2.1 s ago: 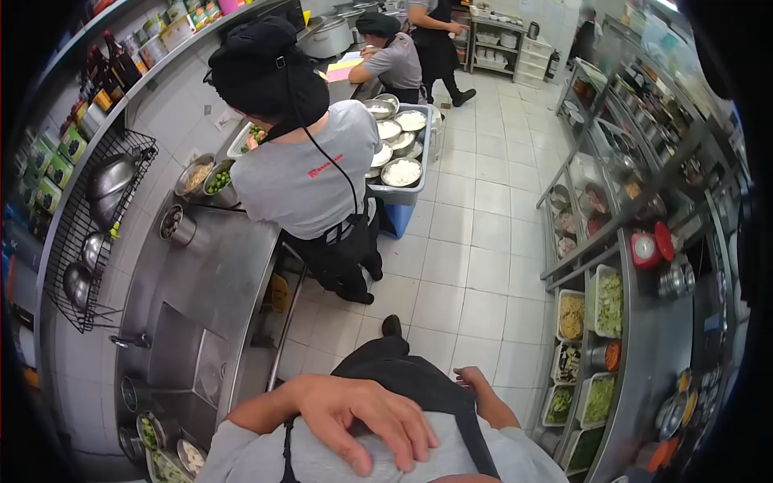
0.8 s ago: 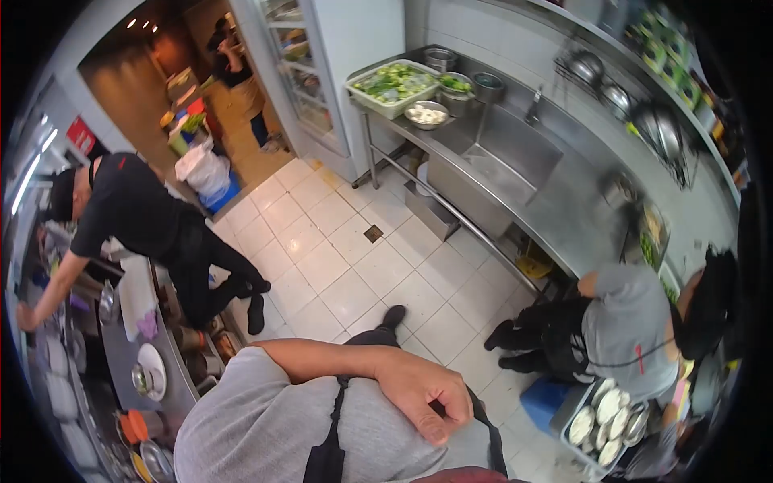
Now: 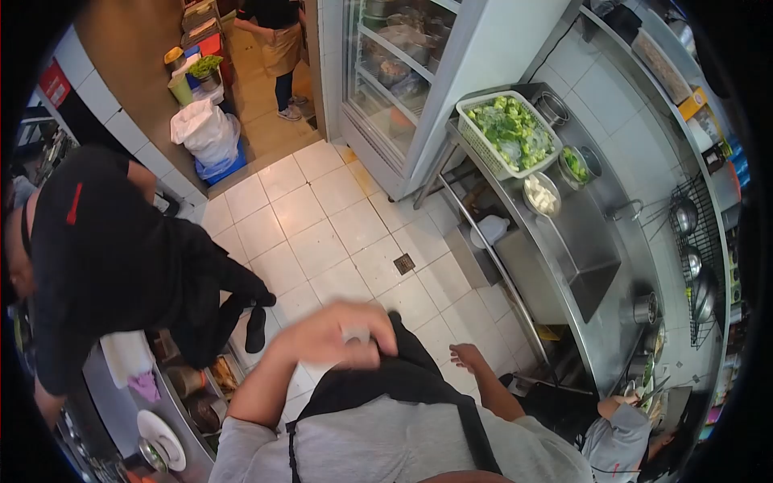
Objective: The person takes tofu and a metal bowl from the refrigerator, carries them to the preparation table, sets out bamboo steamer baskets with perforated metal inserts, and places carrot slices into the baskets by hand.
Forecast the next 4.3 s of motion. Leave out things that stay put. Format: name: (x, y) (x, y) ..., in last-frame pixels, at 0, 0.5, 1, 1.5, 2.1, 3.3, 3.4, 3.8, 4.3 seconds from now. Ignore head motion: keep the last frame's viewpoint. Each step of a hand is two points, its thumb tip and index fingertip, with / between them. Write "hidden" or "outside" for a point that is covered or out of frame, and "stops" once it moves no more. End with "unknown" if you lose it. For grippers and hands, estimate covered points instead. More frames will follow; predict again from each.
glass refrigerator door: (396, 78) (396, 78) (396, 78) (396, 78) (396, 78) (419, 14) (413, 8) (386, 29) (477, 151)
left hand: (374, 350)/(384, 343) (266, 297)/(269, 307) (257, 149)/(258, 156) (306, 46)/(309, 48) (340, 33)/(345, 26) (329, 35)/(335, 32) (319, 37)/(325, 34) (280, 52)/(287, 47) (261, 74)/(271, 73)
right hand: (451, 346)/(451, 350) (381, 190)/(380, 200) (405, 201)/(406, 210) (374, 172)/(372, 183) (358, 194)/(352, 197) (263, 165)/(269, 169) (265, 162)/(270, 167) (272, 122)/(274, 133) (272, 127)/(278, 138)

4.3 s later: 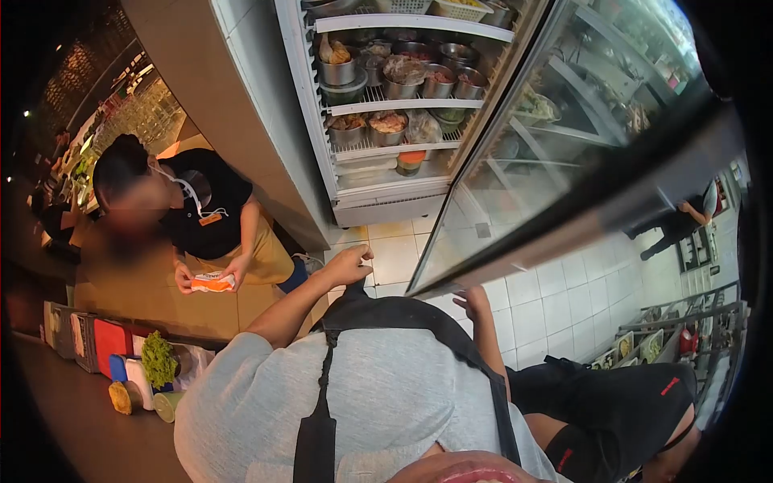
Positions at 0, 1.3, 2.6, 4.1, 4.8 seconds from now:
glass refrigerator door: (568, 133) (533, 231) (534, 238) (460, 157) (460, 157)
left hand: (372, 270)/(370, 257) (362, 164)/(363, 169) (361, 168)/(363, 170) (369, 186)/(372, 191) (365, 182)/(372, 190)
right hand: (464, 277)/(460, 277) (518, 298)/(507, 296) (512, 314)/(503, 313) (395, 167)/(399, 175) (391, 161)/(390, 162)

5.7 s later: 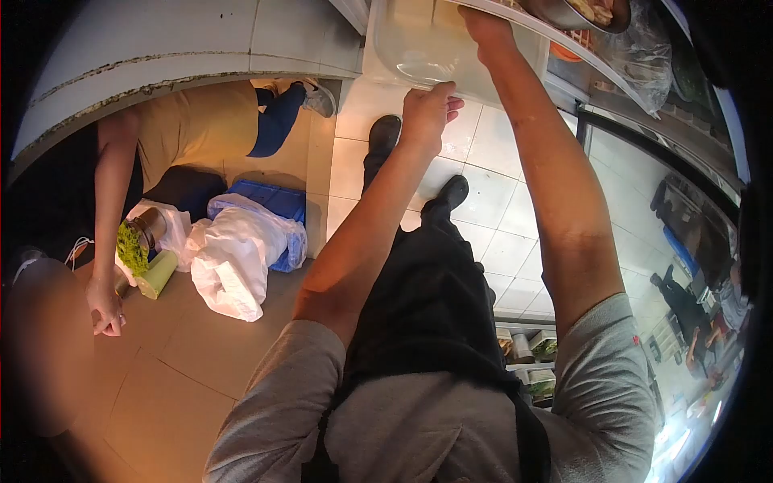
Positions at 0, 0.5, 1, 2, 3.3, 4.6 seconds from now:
translucent plastic tub: (447, 51) (444, 51) (442, 53) (444, 50) (458, 53) (455, 17)
block of tofu: hidden (449, 20) (479, 42) (558, 91) (549, 95) (568, 191)
left hand: (453, 83)/(454, 89) (452, 81)/(454, 90) (425, 69)/(449, 86) (425, 71)/(448, 89) (459, 87)/(461, 86) (472, 5)/outside
right hand: (454, 2)/outside (460, 11)/(464, 12) (490, 28)/(481, 29) (579, 135)/(536, 32) (538, 111)/(575, 78) (589, 189)/(572, 165)

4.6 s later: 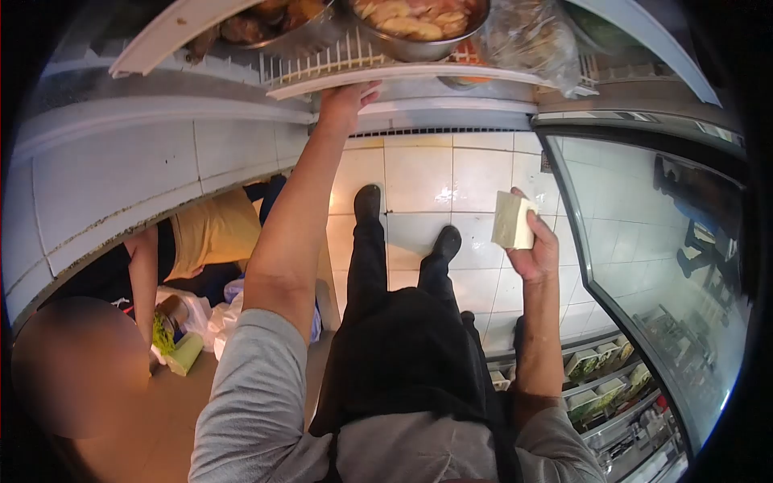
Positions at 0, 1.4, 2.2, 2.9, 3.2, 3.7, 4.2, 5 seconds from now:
translucent plastic tub: (362, 88) (383, 88) stops
block of tofu: (513, 221) (618, 302) (599, 184) (590, 157) (606, 178) (608, 181) (601, 182) (611, 229)
left hand: (367, 72)/(365, 66) (662, 283)/(644, 225) (640, 132)/(620, 142) (627, 110)/(603, 95) (650, 137)/(617, 122) (655, 126)/(613, 106) (642, 130)/(614, 131) (655, 199)/(636, 181)

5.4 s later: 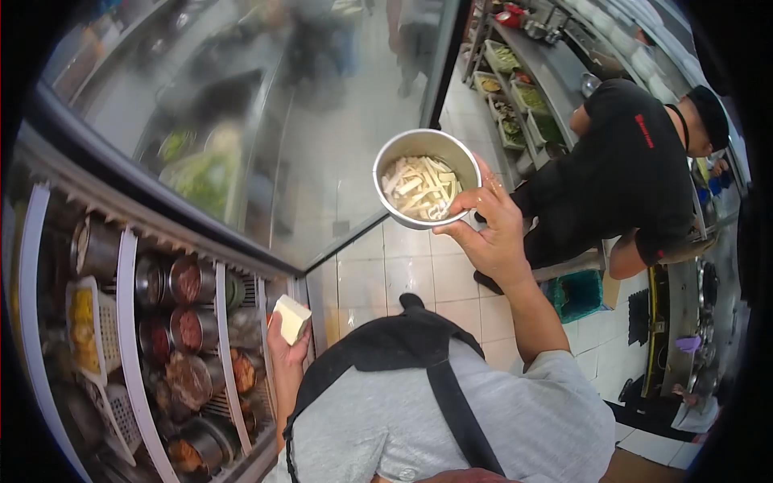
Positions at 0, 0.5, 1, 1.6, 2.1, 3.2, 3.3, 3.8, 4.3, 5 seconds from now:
glass refrigerator door: (278, 121) (278, 121) (278, 121) (278, 121) (374, 161) (179, 370) (179, 370) (179, 370) (179, 370) hidden
block of tofu: (290, 319) (305, 328) (330, 357) (351, 374) (375, 390) (405, 443) (396, 430) (339, 338) (291, 211) (325, 76)
metal bowl of pale strips: (426, 179) (483, 97) (442, 74) (436, 78) (507, 163) (408, 368) (391, 338) (351, 171) (344, 90) (397, 44)
left hand: (276, 312)/(286, 302) (290, 323)/(297, 315) (315, 356)/(321, 349) (337, 372)/(340, 365) (365, 390)/(367, 379) (393, 445)/(397, 434) (391, 440)/(395, 430) (327, 338)/(335, 330) (281, 204)/(289, 203) (323, 68)/(329, 74)
right hand: (435, 233)/(457, 211) (480, 111)/(492, 109) (443, 82)/(447, 78) (451, 95)/(451, 92) (506, 167)/(507, 161) (436, 377)/(436, 364) (422, 350)/(422, 336) (376, 194)/(379, 176) (354, 106)/(360, 95) (391, 53)/(399, 49)

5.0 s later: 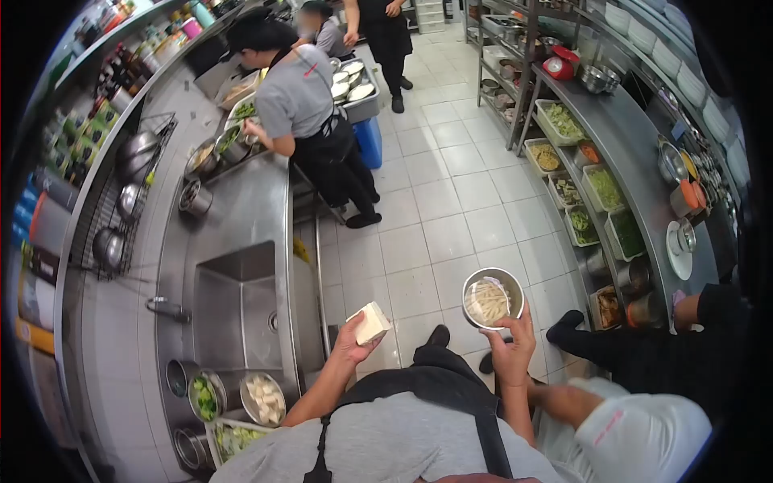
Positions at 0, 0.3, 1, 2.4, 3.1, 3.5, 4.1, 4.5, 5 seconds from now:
block of tofu: (370, 324) (356, 253) (399, 112) (411, 25) (400, 21) (404, 20) (423, 2) outside outside
metal bowl of pale strips: (493, 299) (526, 203) (524, 79) outside outside outside outside outside outside
left hand: (362, 312)/(373, 308) (349, 243)/(358, 243) (396, 105)/(403, 110) (407, 22)/(411, 25) (397, 18)/(399, 21) (402, 17)/(403, 20) outside/(423, 2) (423, 4)/(424, 7) outside
right hand: (486, 330)/(499, 325) (522, 235)/(532, 231) (527, 94)/(530, 91) (457, 4)/(461, 1) outside outside outside outside outside

